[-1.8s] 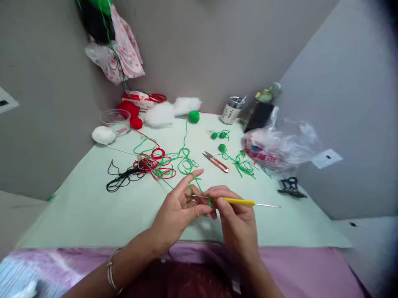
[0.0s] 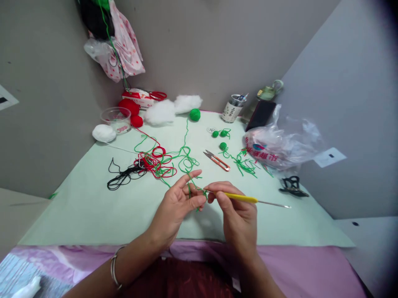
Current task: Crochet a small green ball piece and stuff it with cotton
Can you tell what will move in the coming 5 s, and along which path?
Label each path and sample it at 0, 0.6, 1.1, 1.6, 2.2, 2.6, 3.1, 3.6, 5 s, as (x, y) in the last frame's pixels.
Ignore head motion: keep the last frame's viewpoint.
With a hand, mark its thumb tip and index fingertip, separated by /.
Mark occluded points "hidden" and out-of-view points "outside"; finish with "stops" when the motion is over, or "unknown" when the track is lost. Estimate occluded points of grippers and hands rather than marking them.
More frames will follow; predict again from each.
yellow-handled crochet hook: (241, 198) (242, 199) (250, 203) (240, 190) (245, 187) (247, 188) (252, 198) (250, 199) (235, 233)
small green crochet piece with working yarn: (205, 195) (201, 194) (200, 192) (205, 197) (212, 199) (214, 199) (207, 200) (208, 200) (204, 197)
left hand: (212, 195)/(203, 170) (207, 192)/(200, 169) (206, 194)/(206, 176) (207, 193)/(207, 178) (206, 204)/(207, 186) (203, 202)/(209, 185) (208, 195)/(218, 188) (210, 195)/(216, 186) (210, 198)/(204, 177)
right hand: (215, 190)/(207, 190) (219, 191)/(212, 190) (223, 194)/(215, 191) (225, 188)/(216, 191) (234, 186)/(224, 192) (236, 185)/(227, 192) (231, 194)/(221, 196) (228, 194)/(219, 196) (210, 209)/(200, 200)

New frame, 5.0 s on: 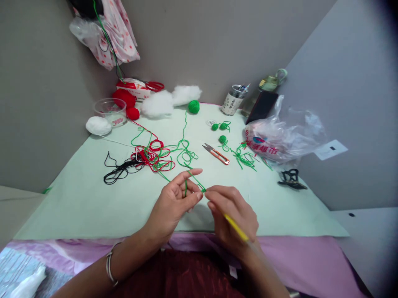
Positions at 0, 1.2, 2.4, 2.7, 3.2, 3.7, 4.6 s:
yellow-handled crochet hook: (235, 227) (253, 195) (241, 199) (226, 216) (244, 187) (250, 195) (247, 193)
small green crochet piece with working yarn: (203, 190) (196, 184) (203, 190) (199, 188) (201, 190) (198, 186) (199, 190)
left hand: (210, 192)/(203, 171) (202, 185)/(203, 176) (209, 191)/(208, 176) (203, 185)/(206, 175) stops
right hand: (209, 202)/(199, 194) (227, 188)/(218, 187) (213, 189)/(205, 188) (209, 194)/(200, 188) (227, 184)/(214, 187) (223, 190)/(211, 188) (222, 190)/(209, 189)

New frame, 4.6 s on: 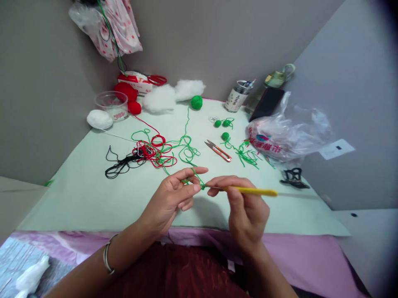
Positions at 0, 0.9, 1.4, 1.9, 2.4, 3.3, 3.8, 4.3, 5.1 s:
yellow-handled crochet hook: (254, 190) (250, 186) (237, 223) (216, 222) (248, 190) (246, 194) (256, 190) (244, 184) (249, 191)
right hand: (227, 187)/(213, 185) (228, 181)/(216, 183) (209, 197)/(199, 191) (206, 191)/(196, 189) (222, 183)/(211, 183) (218, 185)/(208, 183) (231, 183)/(219, 182) (224, 179)/(213, 180) (223, 181)/(215, 179)

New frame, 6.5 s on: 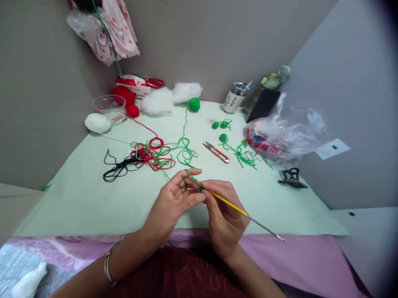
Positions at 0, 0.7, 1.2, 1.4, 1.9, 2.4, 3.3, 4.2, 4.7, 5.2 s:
yellow-handled crochet hook: (231, 205) (235, 182) (233, 179) (234, 180) (241, 187) (208, 227) (243, 189) (212, 222) (243, 184) (256, 192)
small green crochet piece with working yarn: (201, 190) (198, 187) (198, 185) (197, 185) (198, 187) (200, 187) (201, 186) (197, 182) (201, 187) (198, 186)
left hand: (207, 192)/(201, 172) (198, 182)/(199, 172) (197, 184)/(197, 170) (196, 185)/(198, 172) (199, 186)/(197, 171) (199, 185)/(197, 168) (203, 185)/(204, 167) stops
right hand: (204, 190)/(202, 186) (218, 179)/(210, 180) (220, 176)/(213, 178) (220, 177)/(212, 180) (219, 184)/(210, 183) (201, 198)/(191, 190) (216, 182)/(208, 181) (203, 194)/(193, 187) (219, 182)/(209, 181) (227, 187)/(214, 185)

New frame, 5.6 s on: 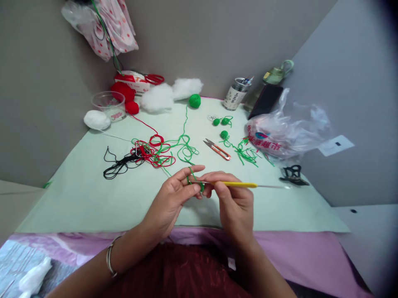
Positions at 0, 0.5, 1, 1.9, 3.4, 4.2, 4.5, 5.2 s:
yellow-handled crochet hook: (239, 185) (236, 209) (256, 188) (252, 182) (240, 199) (214, 220) (240, 182) (220, 223)
right hand: (215, 180)/(206, 180) (211, 190)/(202, 183) (226, 181)/(216, 179) (229, 180)/(216, 180) (214, 186)/(206, 180) (203, 196)/(192, 189) (221, 178)/(209, 180) (205, 194)/(196, 187)

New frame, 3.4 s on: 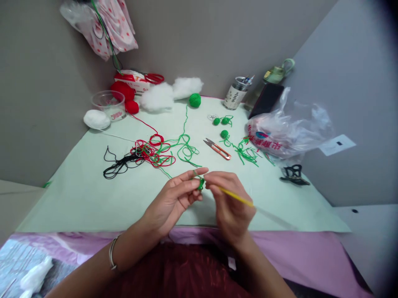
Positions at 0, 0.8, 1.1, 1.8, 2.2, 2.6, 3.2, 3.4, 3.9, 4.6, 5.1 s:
yellow-handled crochet hook: (239, 199) (213, 220) (239, 182) (218, 222) (240, 190) (251, 187) (248, 182) (211, 222) (240, 181) (243, 196) (244, 181)
left hand: (201, 179)/(205, 169) (203, 181)/(204, 167) (205, 182)/(206, 168) (202, 180)/(205, 168) (208, 186)/(208, 171) (200, 178)/(204, 168) (202, 181)/(204, 168) (203, 182)/(205, 168) (205, 182)/(207, 175) (207, 181)/(206, 170) (201, 181)/(202, 172)
right hand: (213, 185)/(205, 180) (202, 195)/(191, 189) (219, 178)/(208, 180) (203, 193)/(195, 186) (212, 181)/(202, 181) (222, 180)/(213, 177) (226, 179)/(213, 178) (202, 195)/(191, 188) (218, 177)/(207, 176) (216, 182)/(207, 180) (226, 178)/(215, 179)

